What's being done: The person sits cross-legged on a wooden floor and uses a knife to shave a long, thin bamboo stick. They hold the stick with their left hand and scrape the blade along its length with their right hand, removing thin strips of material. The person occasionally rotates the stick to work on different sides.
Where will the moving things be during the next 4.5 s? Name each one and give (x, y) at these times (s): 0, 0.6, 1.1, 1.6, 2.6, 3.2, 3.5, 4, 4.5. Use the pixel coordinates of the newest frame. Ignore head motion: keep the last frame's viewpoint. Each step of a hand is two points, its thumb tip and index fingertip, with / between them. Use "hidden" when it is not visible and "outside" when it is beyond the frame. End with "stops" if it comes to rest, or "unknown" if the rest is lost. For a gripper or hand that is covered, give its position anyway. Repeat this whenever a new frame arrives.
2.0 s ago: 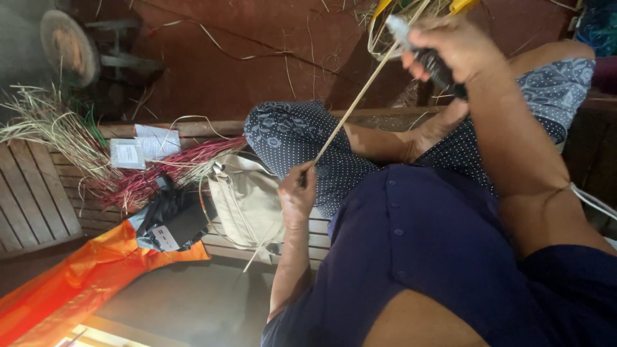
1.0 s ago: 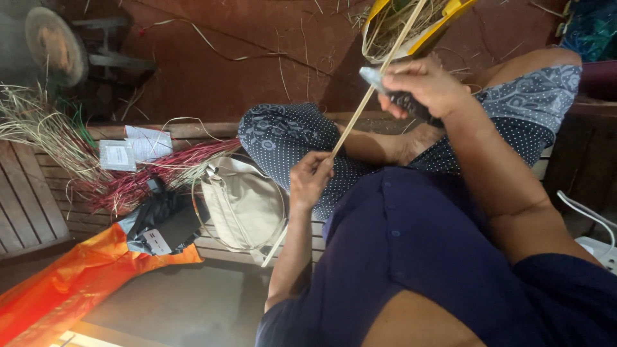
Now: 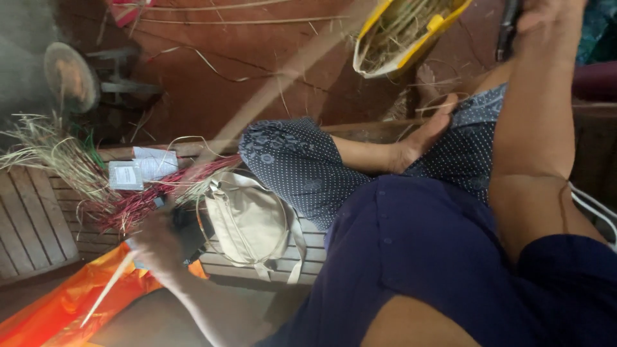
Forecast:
long thin bamboo stick: (246, 116) (33, 128) (325, 121) (354, 127) (354, 142) (346, 175) (330, 183) (343, 148) (356, 167)
black-handled knife: (430, 74) (422, 91) (373, 109) (400, 94) (376, 140) (415, 87) (459, 55) (383, 148) (394, 143)
left hand: (157, 219)/(149, 216) (55, 106)/(29, 111) (342, 101)/(345, 100) (338, 150)/(344, 140) (342, 168)/(348, 163) (332, 211)/(337, 210) (303, 228)/(310, 225) (336, 170)/(338, 159) (347, 185)/(350, 174)

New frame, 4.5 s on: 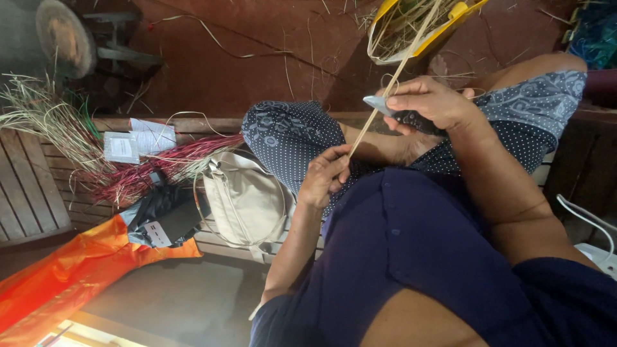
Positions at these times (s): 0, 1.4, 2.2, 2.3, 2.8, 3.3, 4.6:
long thin bamboo stick: (359, 140) (316, 164) (344, 131) (340, 135) (322, 143) (305, 114) (317, 109)
black-handled knife: (402, 115) (495, 28) (405, 90) (416, 76) (471, 26) (388, 89) (482, 8)
left hand: (347, 158)/(351, 147) (288, 206)/(292, 196) (326, 162)/(329, 153) (318, 169)/(321, 159) (288, 187)/(291, 179) (300, 134)/(301, 127) (263, 166)/(266, 160)
right hand: (387, 105)/(377, 110) (506, 11)/(504, 19) (389, 74)/(379, 83) (398, 58)/(388, 65) outside/(446, 1) (365, 85)/(358, 78) (488, 13)/outside

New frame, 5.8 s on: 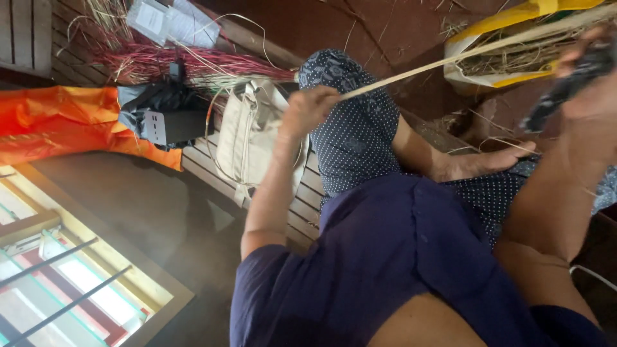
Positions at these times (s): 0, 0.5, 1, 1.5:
long thin bamboo stick: (395, 78) (429, 79) (421, 110) (419, 110)
black-handled knife: (574, 82) (427, 123) (477, 107) (441, 125)
left hand: (337, 98)/(339, 95) (401, 102)/(407, 94) (387, 134)/(392, 134) (403, 124)/(405, 125)
right hand: (609, 28)/(593, 29) (414, 99)/(408, 87) (468, 84)/(464, 90) (431, 112)/(423, 125)

